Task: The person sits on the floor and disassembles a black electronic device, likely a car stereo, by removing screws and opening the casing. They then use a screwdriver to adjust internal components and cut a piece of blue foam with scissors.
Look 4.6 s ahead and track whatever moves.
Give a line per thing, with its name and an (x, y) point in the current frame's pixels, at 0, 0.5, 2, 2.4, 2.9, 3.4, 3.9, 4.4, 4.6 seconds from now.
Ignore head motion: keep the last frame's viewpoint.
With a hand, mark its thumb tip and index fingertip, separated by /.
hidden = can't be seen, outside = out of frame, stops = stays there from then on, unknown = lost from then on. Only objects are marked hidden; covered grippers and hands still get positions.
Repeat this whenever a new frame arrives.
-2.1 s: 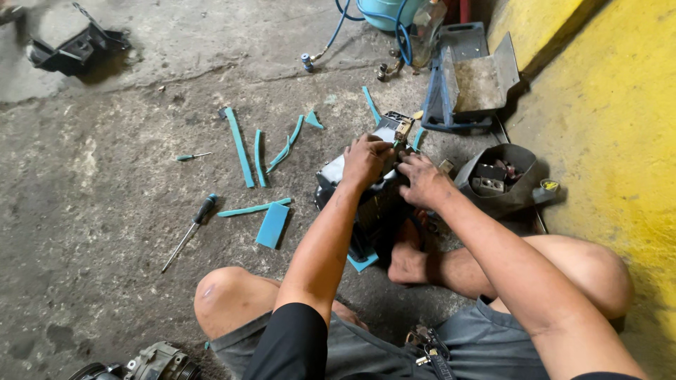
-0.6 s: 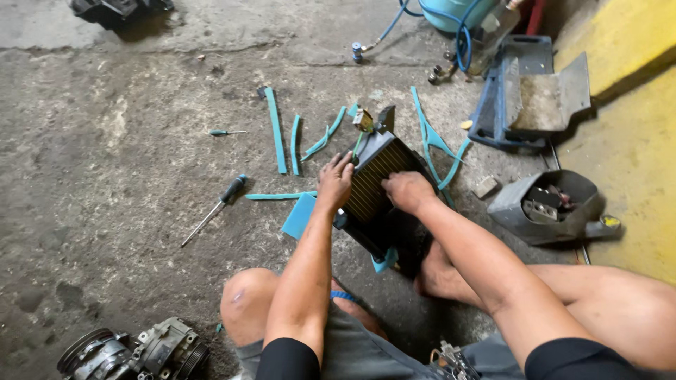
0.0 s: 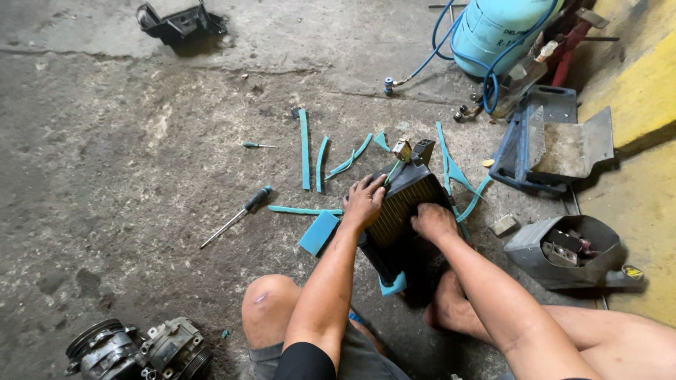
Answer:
black evaporator housing: (401, 216) (403, 218) (438, 233) (435, 231) (432, 231) (438, 233) (439, 227) (436, 232) (438, 232)
left hand: (383, 191)/(384, 176) (384, 190)/(385, 176) (443, 240)/(442, 215) (446, 242)/(442, 213) (445, 241)/(442, 214) (449, 244)/(450, 210) (441, 240)/(442, 203) stops
right hand: (412, 218)/(421, 216) (413, 220)/(420, 213) (469, 263)/(475, 243) (474, 214)/(474, 225) (467, 252)/(485, 245) (540, 233)/(554, 228) (462, 248)/(461, 218) (469, 255)/(470, 227) (463, 250)/(472, 236)

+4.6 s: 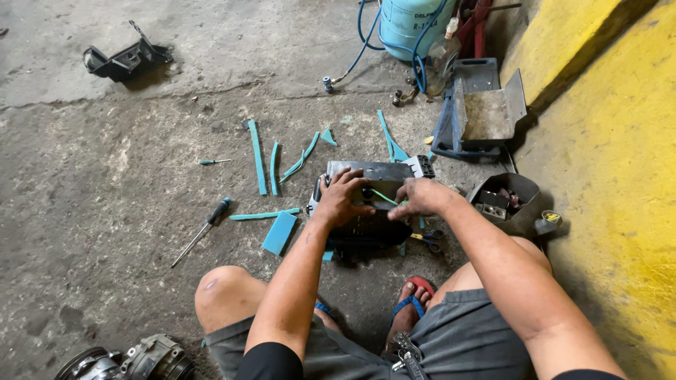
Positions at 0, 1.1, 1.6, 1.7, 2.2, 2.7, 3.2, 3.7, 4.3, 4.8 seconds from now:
black evaporator housing: (370, 206) (367, 210) (357, 204) (358, 203) (358, 206) (358, 199) (356, 200) (362, 199) (361, 193) (360, 206)
left hand: (371, 216)/(369, 182) (405, 209)/(402, 193) (330, 348)/(345, 294) (302, 342)/(317, 290) (272, 321)/(287, 273) (273, 289)/(284, 258) (289, 268)/(299, 244) (368, 191)/(368, 205) (348, 184)/(351, 183) (332, 185)/(336, 192)
right hand: (392, 218)/(401, 205) (401, 187)/(405, 171) (397, 187)/(400, 170) (397, 185)/(401, 169) (398, 184)/(402, 170) (396, 182)/(401, 171) (396, 180)/(401, 170) (399, 181)/(401, 170) (403, 167)/(424, 176) (379, 191)/(393, 205)

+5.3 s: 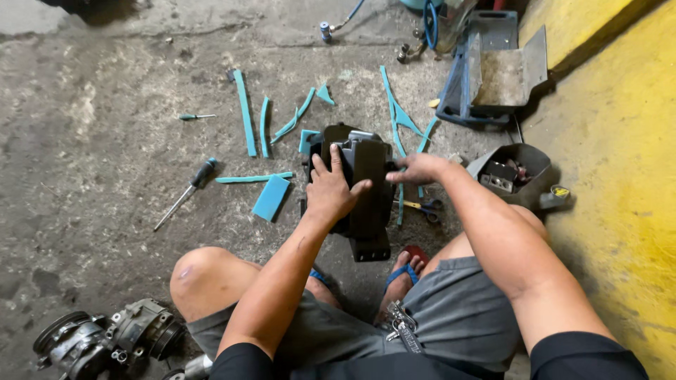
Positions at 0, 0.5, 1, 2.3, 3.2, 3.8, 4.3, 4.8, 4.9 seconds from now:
black evaporator housing: (354, 188) (353, 193) (345, 183) (342, 175) (340, 166) (345, 195) (347, 211) (340, 209) (340, 206)
blue-handled scissors: (425, 208) (425, 208) (415, 206) (409, 133) (416, 126) (391, 109) (359, 157) (399, 152) (410, 155)
small yellow scrap: (434, 102) (434, 102) (434, 102) (434, 102) (425, 111) (392, 65) (344, 127) (435, 59) (435, 59)
left hand: (368, 184)/(329, 145) (365, 197)/(330, 151) (366, 187)/(335, 141) (369, 178)/(340, 136) (367, 175)/(339, 137) (368, 176)/(364, 142) (339, 139)/(343, 143) (345, 161)/(338, 148) (345, 180)/(341, 158)
right hand: (388, 181)/(398, 168) (419, 195)/(427, 187) (423, 199)/(435, 196) (411, 139)/(415, 146) (417, 138)/(417, 142) (401, 126)/(403, 119) (379, 173)/(374, 166) (407, 161)/(418, 164) (419, 164)/(427, 166)

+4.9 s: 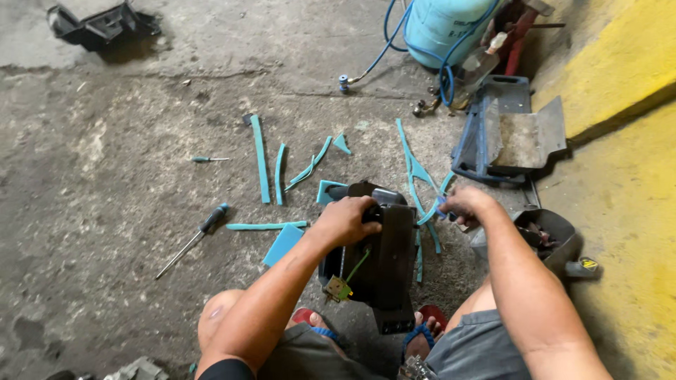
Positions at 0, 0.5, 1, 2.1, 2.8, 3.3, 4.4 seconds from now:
black evaporator housing: (370, 253) (363, 259) (373, 256) (387, 248) (394, 239) (391, 241) (383, 247)
blue-handled scissors: (440, 205) (469, 249) hidden (461, 282) stops
narrow blue foam strip: (265, 226) (265, 226) (265, 226) (265, 226) (264, 228) (257, 184) (274, 140)
curved blue foam strip: (278, 173) (278, 173) (278, 173) (278, 173) (278, 173) (278, 173) (286, 122)
bunch of blue foam offcuts: (420, 177) (420, 177) (424, 180) (365, 98) (377, 106) stops
blue foam rectangle: (283, 245) (283, 245) (283, 245) (283, 245) (283, 245) (280, 216) (312, 215)
left hand: (376, 228)/(371, 204) (354, 244)/(349, 222) (365, 235)/(361, 224) (390, 220)/(385, 212) (267, 222)/(266, 219) (268, 203)/(255, 204) (288, 151)/(288, 148)
right hand: (441, 209)/(449, 211) (467, 245)/(471, 243) (419, 216)/(417, 185) (338, 99)/(342, 86) (406, 190)/(411, 186) (405, 184)/(410, 182) (385, 195)/(394, 188)

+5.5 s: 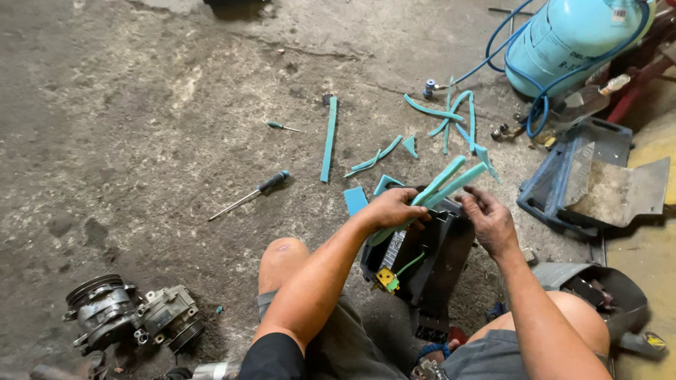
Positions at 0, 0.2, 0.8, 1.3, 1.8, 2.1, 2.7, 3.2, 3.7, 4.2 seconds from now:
blue-handled scissors: (496, 311) hidden hidden hidden hidden hidden hidden hidden hidden (572, 372)
long wide blue foam strip: (330, 138) (330, 138) (330, 138) (331, 133) (582, 107) (512, 176) (522, 109) (494, 160) (476, 168) (468, 172)
narrow blue foam strip: (428, 192) (453, 192) (449, 208) (446, 200) (504, 185) (574, 226) (493, 247) stops
curved blue foam strip: (444, 192) (464, 197) (457, 211) (455, 205) (504, 188) (566, 229) (474, 258) stops
left hand: (426, 211)/(429, 207) (432, 215)/(429, 211) (389, 146)/(384, 154) (335, 185)/(325, 178) (471, 158)/(480, 145) (467, 185)/(473, 177) (456, 173)/(460, 153) (460, 184)/(461, 157) (463, 189)/(465, 162) (460, 182)/(460, 161)
right hand: (466, 201)/(464, 191) (466, 194)/(466, 189) (462, 199)/(458, 196) (461, 193)/(457, 190) (512, 171)/(507, 173) (567, 214)/(566, 216) (475, 315)/(482, 311) (475, 348)/(482, 341) (495, 361)/(503, 350) (551, 365)/(558, 347)

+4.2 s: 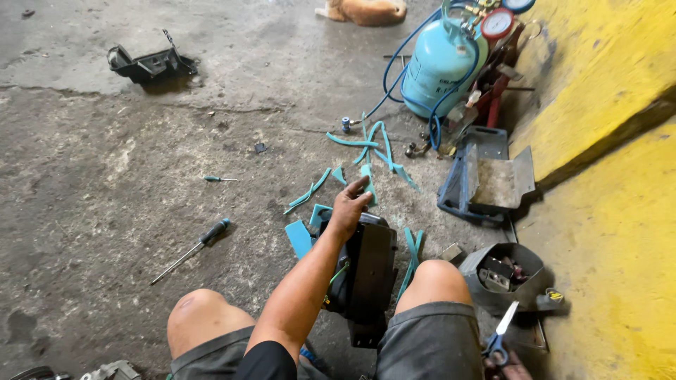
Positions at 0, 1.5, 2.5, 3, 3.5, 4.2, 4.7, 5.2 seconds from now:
blue-handled scissors: (499, 336) (333, 218) (331, 218) (339, 217) (335, 216) (337, 216) (329, 226) (325, 232)
long wide blue foam strip: (367, 182) (264, 141) (276, 154) stops
left hand: (370, 195)/(368, 179) (300, 188)/(286, 152) (298, 185)/(284, 150) (296, 186)/(278, 148) (298, 186)/(280, 149) (299, 188)/(285, 152) stops
right hand: (485, 338)/(489, 322) (324, 239)/(323, 222) (325, 246)/(324, 226) (334, 237)/(330, 212) (335, 239)/(330, 221) (334, 237)/(329, 217) (323, 253)/(317, 227) (320, 258)/(315, 231)

